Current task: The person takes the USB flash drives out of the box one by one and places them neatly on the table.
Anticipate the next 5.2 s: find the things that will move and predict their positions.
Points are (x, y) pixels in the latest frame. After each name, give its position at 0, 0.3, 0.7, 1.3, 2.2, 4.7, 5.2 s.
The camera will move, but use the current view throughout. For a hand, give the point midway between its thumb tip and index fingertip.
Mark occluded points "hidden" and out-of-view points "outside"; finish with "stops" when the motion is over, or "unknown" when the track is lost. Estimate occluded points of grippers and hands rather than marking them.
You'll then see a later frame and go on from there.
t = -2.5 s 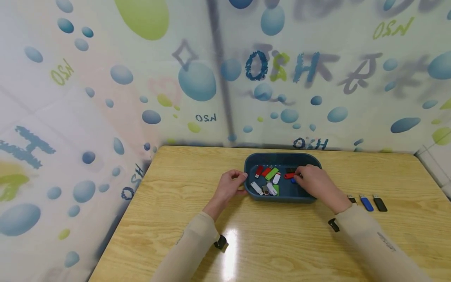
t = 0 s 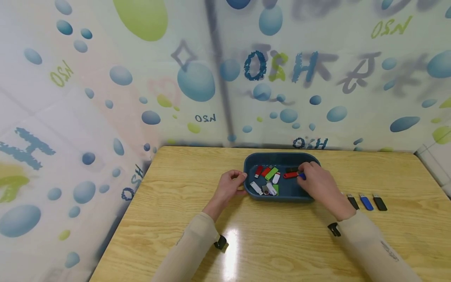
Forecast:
blue USB flash drive: (302, 175) (309, 176) (327, 175) (356, 182) (386, 189) hidden (394, 204)
right hand: (296, 175) (301, 176) (321, 176) (348, 181) (380, 189) unknown

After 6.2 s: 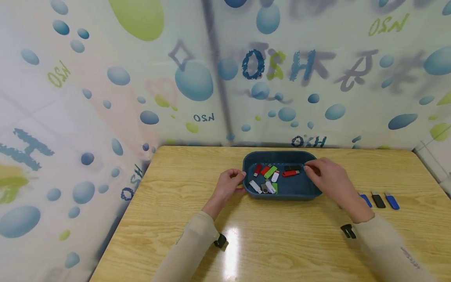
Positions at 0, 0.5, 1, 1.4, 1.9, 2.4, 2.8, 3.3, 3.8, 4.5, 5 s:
red USB flash drive: (290, 173) (290, 173) (288, 174) hidden hidden hidden hidden (301, 168) (325, 170) (338, 174) (332, 175)
right hand: (302, 169) (288, 171) (281, 175) (287, 174) (291, 173) (293, 175) (293, 176) (297, 170) (320, 173) (333, 176) (330, 181)

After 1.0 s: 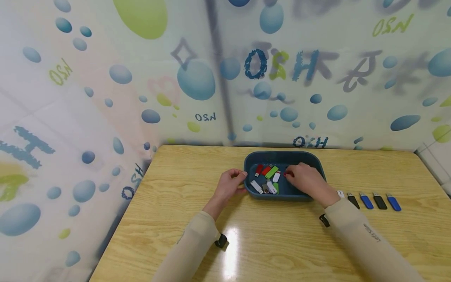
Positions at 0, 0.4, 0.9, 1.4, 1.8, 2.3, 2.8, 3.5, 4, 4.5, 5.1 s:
red USB flash drive: (290, 174) hidden hidden hidden hidden (303, 168) (327, 171) (339, 174) (334, 176) (334, 178) hidden
right hand: (283, 176) (289, 174) (293, 173) (294, 175) (294, 176) (299, 171) (322, 173) (335, 176) (332, 182) (331, 183) (330, 170)

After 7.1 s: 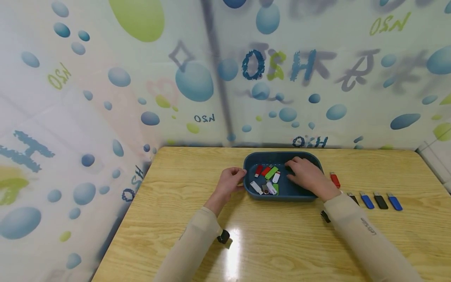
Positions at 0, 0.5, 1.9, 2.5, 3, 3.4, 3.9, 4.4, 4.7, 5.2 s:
black USB flash drive: (290, 167) (290, 166) (306, 161) (330, 159) (345, 162) (346, 167) (345, 171) (344, 176) stops
right hand: (283, 171) (286, 170) (300, 162) (325, 160) (340, 164) (343, 168) (342, 171) (340, 174) stops

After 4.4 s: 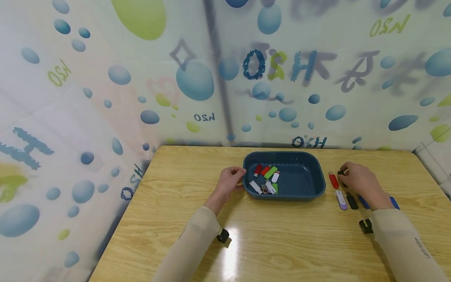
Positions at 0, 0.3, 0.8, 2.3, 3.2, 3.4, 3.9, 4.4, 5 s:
white USB flash drive: (275, 177) (275, 177) (275, 177) (275, 177) (276, 175) (276, 175) (278, 174) (280, 174) (292, 166)
right hand: (339, 174) (339, 175) (338, 176) (285, 169) (273, 179) (272, 179) (275, 176) (278, 178) (288, 168)

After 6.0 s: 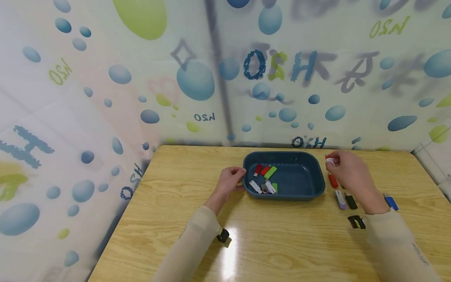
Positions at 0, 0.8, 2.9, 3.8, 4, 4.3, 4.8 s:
white USB flash drive: (330, 161) (356, 171) (352, 179) (354, 181) stops
right hand: (325, 162) (354, 172) (352, 184) (313, 169) (300, 174) (284, 179) (274, 183)

